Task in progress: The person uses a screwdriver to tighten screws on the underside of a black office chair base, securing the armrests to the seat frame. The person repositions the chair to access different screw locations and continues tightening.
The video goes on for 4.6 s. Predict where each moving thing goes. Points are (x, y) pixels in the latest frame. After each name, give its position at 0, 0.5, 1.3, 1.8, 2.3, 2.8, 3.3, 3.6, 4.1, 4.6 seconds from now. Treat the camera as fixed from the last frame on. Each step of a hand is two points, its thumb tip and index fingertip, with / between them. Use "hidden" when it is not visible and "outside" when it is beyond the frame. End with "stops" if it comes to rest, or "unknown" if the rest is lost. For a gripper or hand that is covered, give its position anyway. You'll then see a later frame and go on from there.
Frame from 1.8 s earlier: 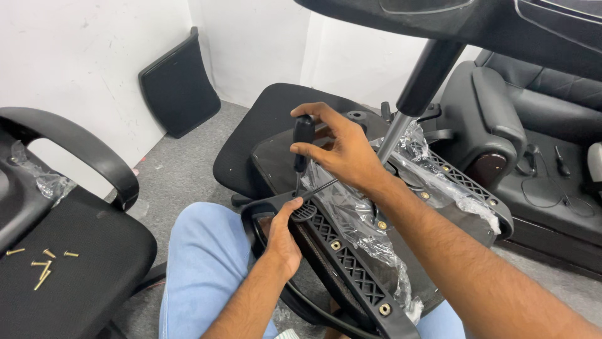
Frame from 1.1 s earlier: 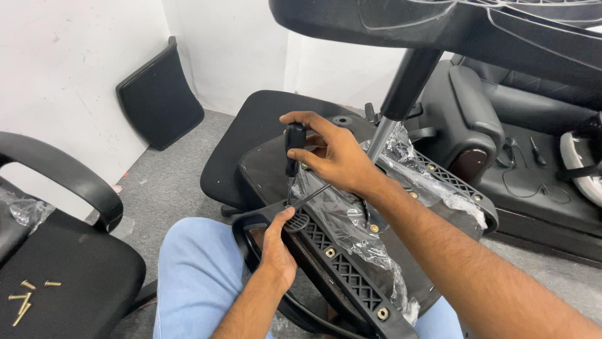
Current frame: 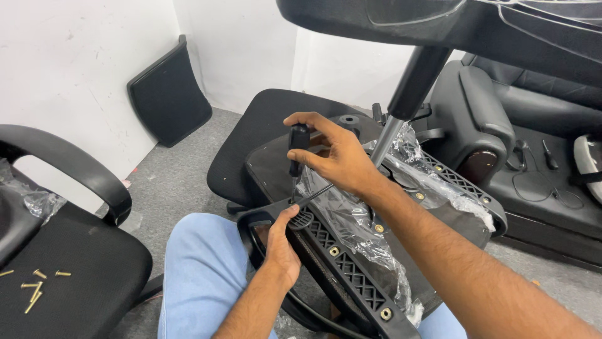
black-handled screwdriver: (297, 160) (299, 160) (301, 157) (300, 158) (302, 158) (283, 165) (285, 162) (288, 162) (294, 160) (296, 159)
left hand: (294, 206)/(309, 213) (295, 207)/(308, 213) (295, 209)/(307, 215) (295, 209)/(307, 214) (296, 208)/(308, 216) (295, 207)/(310, 214) (294, 208)/(307, 216) (296, 208)/(308, 216) (295, 208)/(306, 218) (274, 203)/(300, 218)
right hand: (289, 157)/(288, 124) (299, 155)/(294, 119) (288, 150)/(302, 117) (288, 150)/(300, 118) (293, 147)/(303, 117) (273, 160)/(269, 126) (278, 153)/(274, 123) (277, 148)/(279, 125) (293, 143)/(285, 116) (284, 150)/(286, 120)

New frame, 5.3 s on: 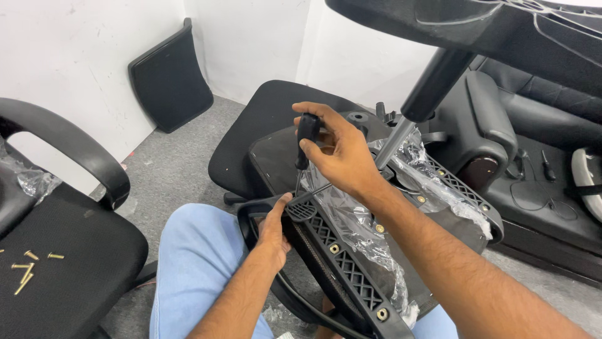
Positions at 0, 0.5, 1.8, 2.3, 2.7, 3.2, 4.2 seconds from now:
right hand: (302, 145)/(295, 109) (303, 152)/(306, 118) (300, 148)/(307, 122) (303, 147)/(314, 124) (314, 143)/(312, 114) (310, 143)/(317, 112) (300, 144)/(305, 120)

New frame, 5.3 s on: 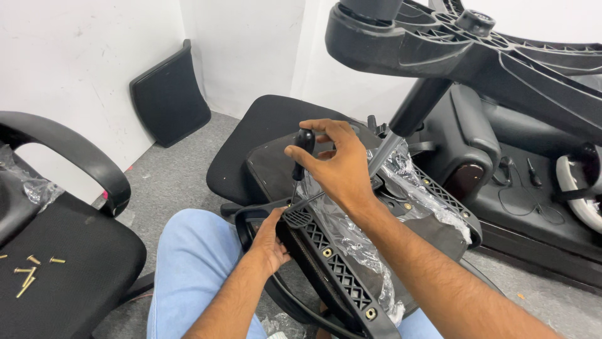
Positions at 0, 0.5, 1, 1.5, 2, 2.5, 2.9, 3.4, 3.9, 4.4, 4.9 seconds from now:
right hand: (294, 151)/(304, 128) (294, 153)/(296, 131) (301, 153)/(300, 126) (303, 152)/(298, 132) (300, 152)/(305, 127) (298, 151)/(308, 126) (295, 153)/(305, 127) (292, 148)/(298, 126) (296, 147)/(301, 123) (304, 144)/(307, 116) (302, 148)/(304, 118)

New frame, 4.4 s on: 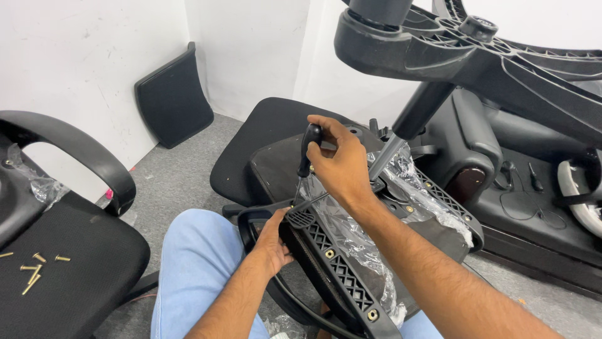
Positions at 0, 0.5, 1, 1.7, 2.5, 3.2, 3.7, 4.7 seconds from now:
right hand: (307, 145)/(310, 117) (305, 149)/(307, 119) (300, 152)/(298, 123) (299, 152)/(301, 128) (305, 156)/(305, 128) (304, 156)/(299, 128) (306, 152)/(309, 122) (302, 153)/(306, 129)

